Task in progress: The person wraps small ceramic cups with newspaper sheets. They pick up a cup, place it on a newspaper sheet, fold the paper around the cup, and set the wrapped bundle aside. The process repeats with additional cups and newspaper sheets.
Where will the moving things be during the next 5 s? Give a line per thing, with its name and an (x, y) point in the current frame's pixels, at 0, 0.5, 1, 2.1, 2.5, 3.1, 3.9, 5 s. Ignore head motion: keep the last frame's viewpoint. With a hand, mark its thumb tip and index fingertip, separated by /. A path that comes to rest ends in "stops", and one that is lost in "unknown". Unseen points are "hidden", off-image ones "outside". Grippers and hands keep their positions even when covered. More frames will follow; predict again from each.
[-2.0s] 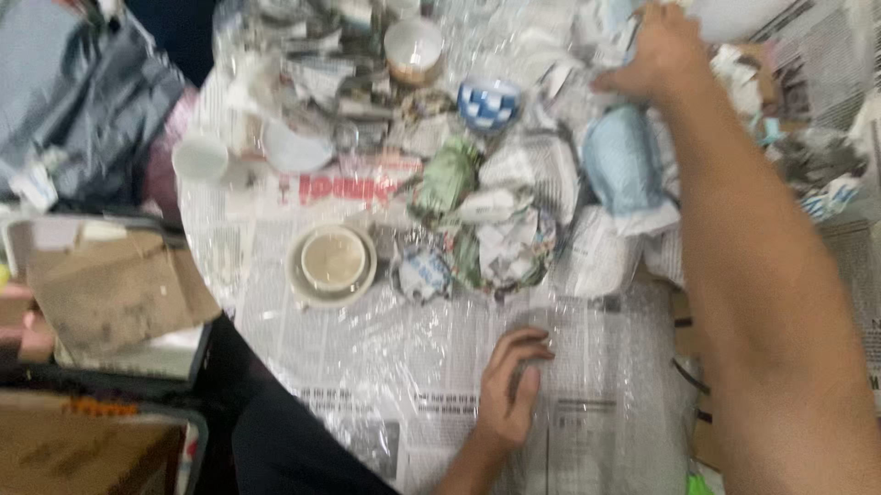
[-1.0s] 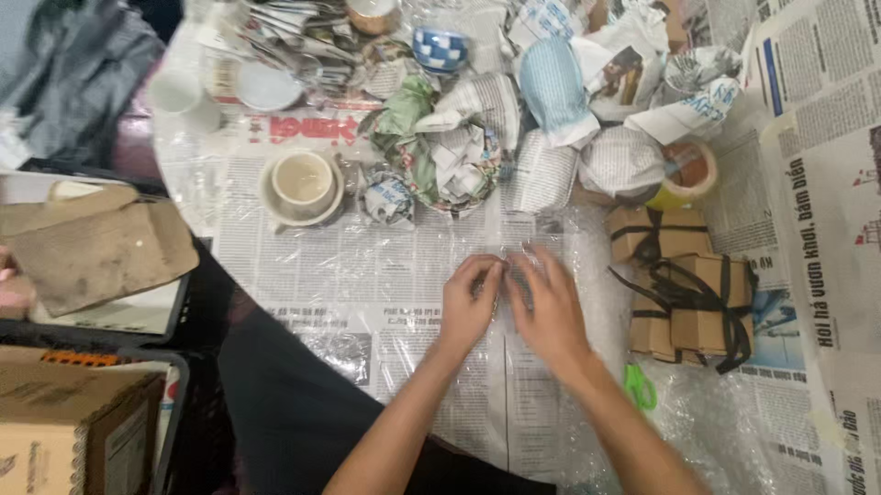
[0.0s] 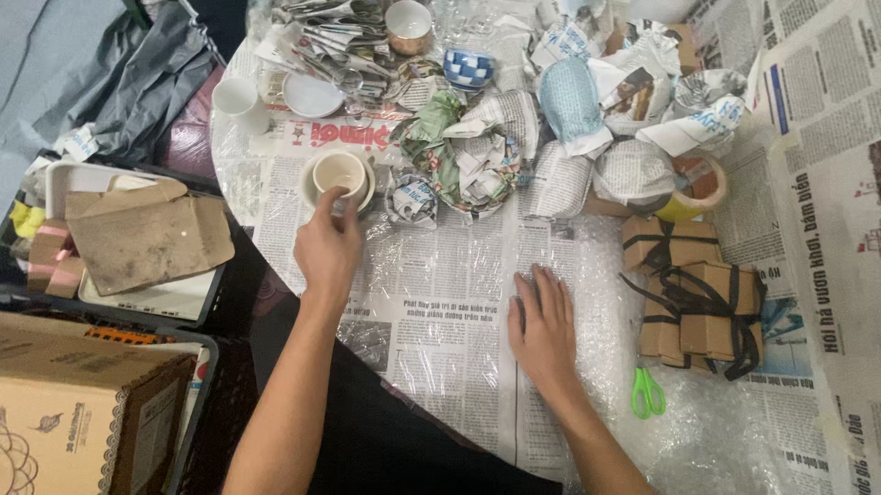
small cream ceramic cup: (339, 176) (327, 181) (426, 281) (461, 310) (463, 310) (473, 330) (477, 323) (490, 340)
stack of newspaper pieces: (330, 39) (330, 39) (330, 39) (330, 39) (330, 39) (330, 39) (330, 39) (314, 10)
left hand: (353, 206)/(346, 191) (347, 203)/(338, 190) (438, 306)/(441, 300) (475, 346)/(430, 276) (469, 341)/(436, 278) (481, 360)/(458, 299) (474, 357)/(460, 292) (483, 348)/(478, 329)
right hand: (514, 302)/(520, 275) (515, 302)/(521, 275) (513, 302)/(519, 276) (507, 330)/(511, 299) (517, 335)/(522, 302) (515, 339)/(523, 301) (448, 215)/(446, 189) (369, 47)/(347, 1)

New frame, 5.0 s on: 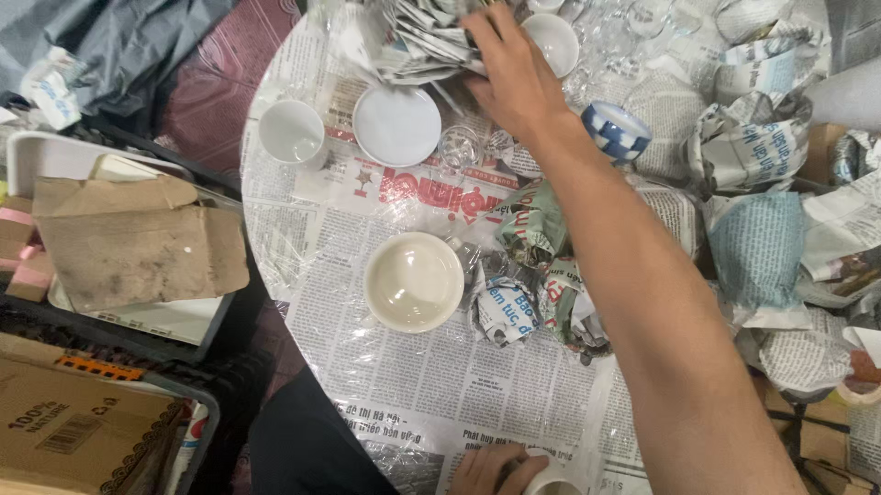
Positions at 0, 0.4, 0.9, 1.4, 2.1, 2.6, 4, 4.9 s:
small cream ceramic cup: (555, 487) (556, 494) (559, 482) outside outside outside outside outside
stack of newspaper pieces: (420, 39) (545, 120) (840, 486) outside outside stops
left hand: (541, 488)/(538, 462) outside/(538, 456) outside/(547, 439) outside outside outside/(574, 478) outside outside
right hand: (473, 85)/(465, 22) (578, 140)/(603, 98) outside outside outside outside outside outside

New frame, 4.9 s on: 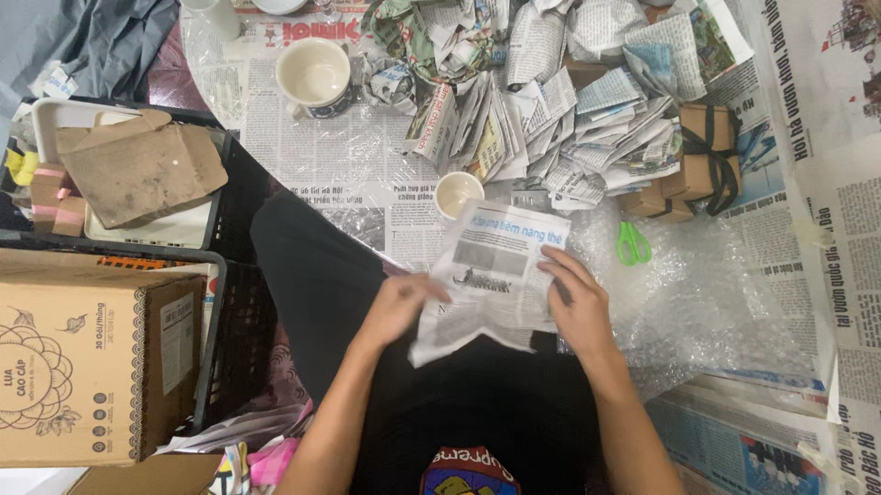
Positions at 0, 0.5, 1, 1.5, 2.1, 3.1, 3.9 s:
small cream ceramic cup: (458, 194) (458, 194) (456, 193) (531, 203) (502, 261) hidden (487, 263)
newspaper sheet with blue headline: (493, 279) (441, 307) (343, 276) (414, 252) (497, 174) (507, 250) (494, 199)
left hand: (432, 292)/(445, 295) (432, 343)/(414, 290) (348, 331)/(316, 272) (409, 289)/(392, 226) (464, 243)/(471, 181) (456, 304)/(454, 243) (476, 290)/(461, 249)
right hand: (550, 286)/(540, 268) (494, 234)/(507, 198) (436, 229)/(486, 160) (503, 229)/(556, 185) (499, 291)/(510, 233) (484, 287)/(496, 256) (502, 226)/(498, 183)

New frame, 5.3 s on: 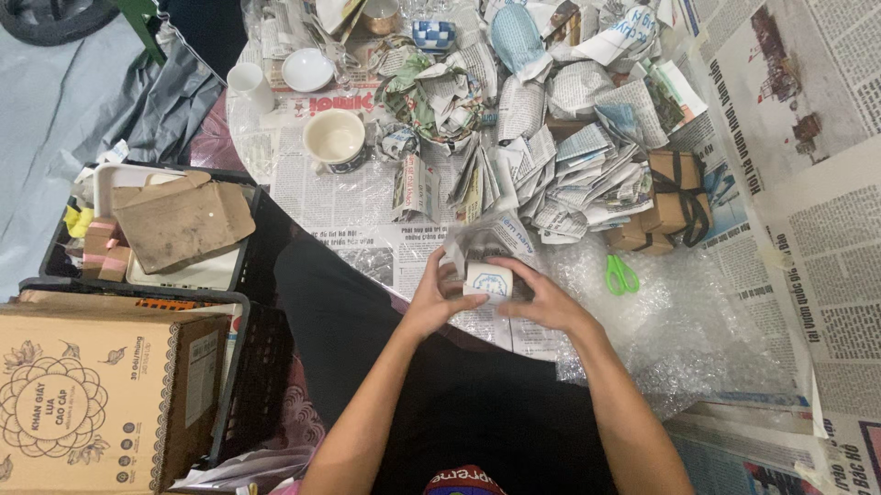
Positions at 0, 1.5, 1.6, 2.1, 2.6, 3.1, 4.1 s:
newspaper sheet with blue headline: (491, 247) (491, 245) (496, 248) (487, 280) (496, 281) (485, 281) (480, 286)
left hand: (483, 299)/(449, 242) (447, 287)/(446, 249) (454, 285)/(456, 252) (466, 288)/(480, 261) (486, 281)/(491, 264) (488, 279)/(495, 258) (475, 278)/(487, 257)
right hand: (493, 311)/(487, 265) (492, 293)/(488, 271) (493, 294)/(489, 272) (495, 292)/(495, 269) (500, 286)/(504, 262) (497, 281)/(511, 265) (476, 321)/(482, 273)

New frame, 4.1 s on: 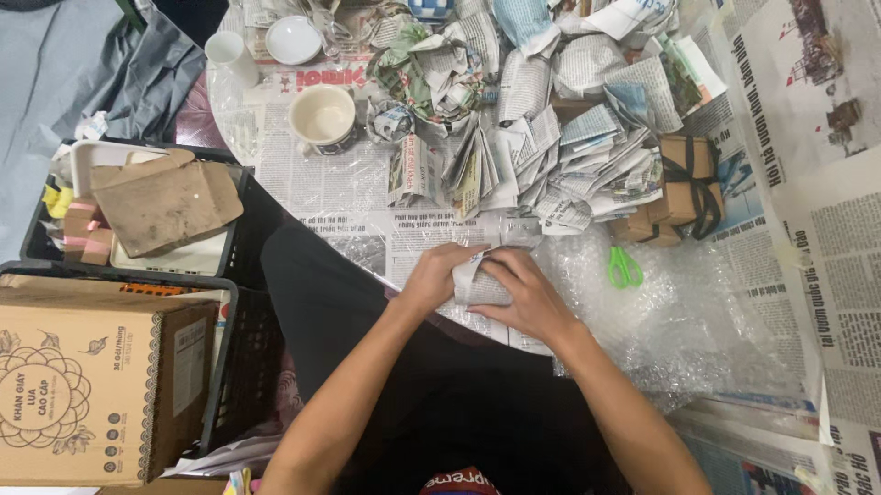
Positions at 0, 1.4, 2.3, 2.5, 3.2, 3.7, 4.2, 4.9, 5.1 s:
small cream ceramic cup: (480, 281) (475, 297) (482, 308) (482, 307) (482, 285) (481, 288) (479, 297) (455, 287) (435, 275)
newspaper sheet with blue headline: (478, 278) (488, 289) (482, 308) (482, 307) (482, 285) (481, 288) (479, 297) (455, 287) (435, 275)
left hand: (472, 269)/(485, 247) (494, 330)/(469, 271) (504, 339)/(485, 281) (505, 333)/(487, 277) (489, 280)/(474, 247) (514, 310)/(474, 245) (515, 317)/(481, 264) (490, 304)/(453, 258) (469, 288)/(436, 249)
right hand: (473, 314)/(480, 264) (514, 323)/(517, 257) (498, 296)/(490, 266) (503, 288)/(487, 278) (509, 257)/(501, 245) (510, 261)/(505, 244) (501, 261)/(503, 243) (480, 256)/(473, 237) (472, 216)/(463, 202)

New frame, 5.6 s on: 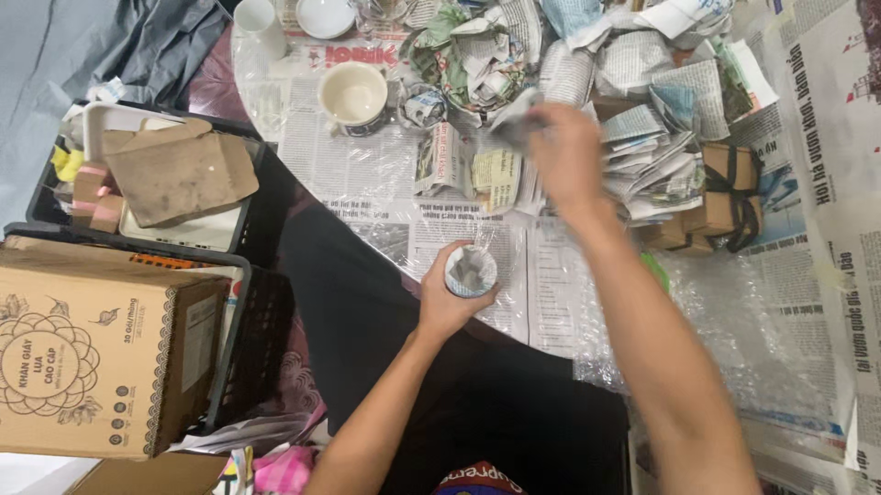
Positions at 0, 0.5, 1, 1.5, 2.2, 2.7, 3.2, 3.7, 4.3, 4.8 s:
small cream ceramic cup: (471, 271) (482, 298) (463, 297) (451, 298) (446, 256) (499, 240) (506, 272) (515, 292) (509, 282) (508, 286)
newspaper sheet with blue headline: (471, 271) (482, 298) (463, 297) (451, 298) (446, 256) (499, 240) (506, 272) (519, 292) (509, 282) (508, 286)
newspaper strip with dark photo: (515, 124) (549, 203) (527, 268) (525, 275) (515, 281) (509, 286) (525, 204) (514, 232) (521, 224) (524, 238)
left hand: (496, 290)/(469, 242) (507, 323)/(487, 268) (491, 330)/(482, 275) (471, 326)/(469, 275) (455, 295)/(461, 229) (493, 282)/(503, 212) (485, 305)/(511, 251) (505, 318)/(518, 261) (515, 315)/(491, 240) (481, 264)/(474, 267)
right hand: (535, 135)/(527, 117) (595, 202)/(612, 203) (560, 270)/(569, 244) (542, 292)/(547, 265) (534, 309)/(535, 296) (524, 290)/(539, 282) (544, 261)/(536, 247) (528, 315)/(537, 271) (518, 315)/(529, 273) (515, 311)/(508, 282)

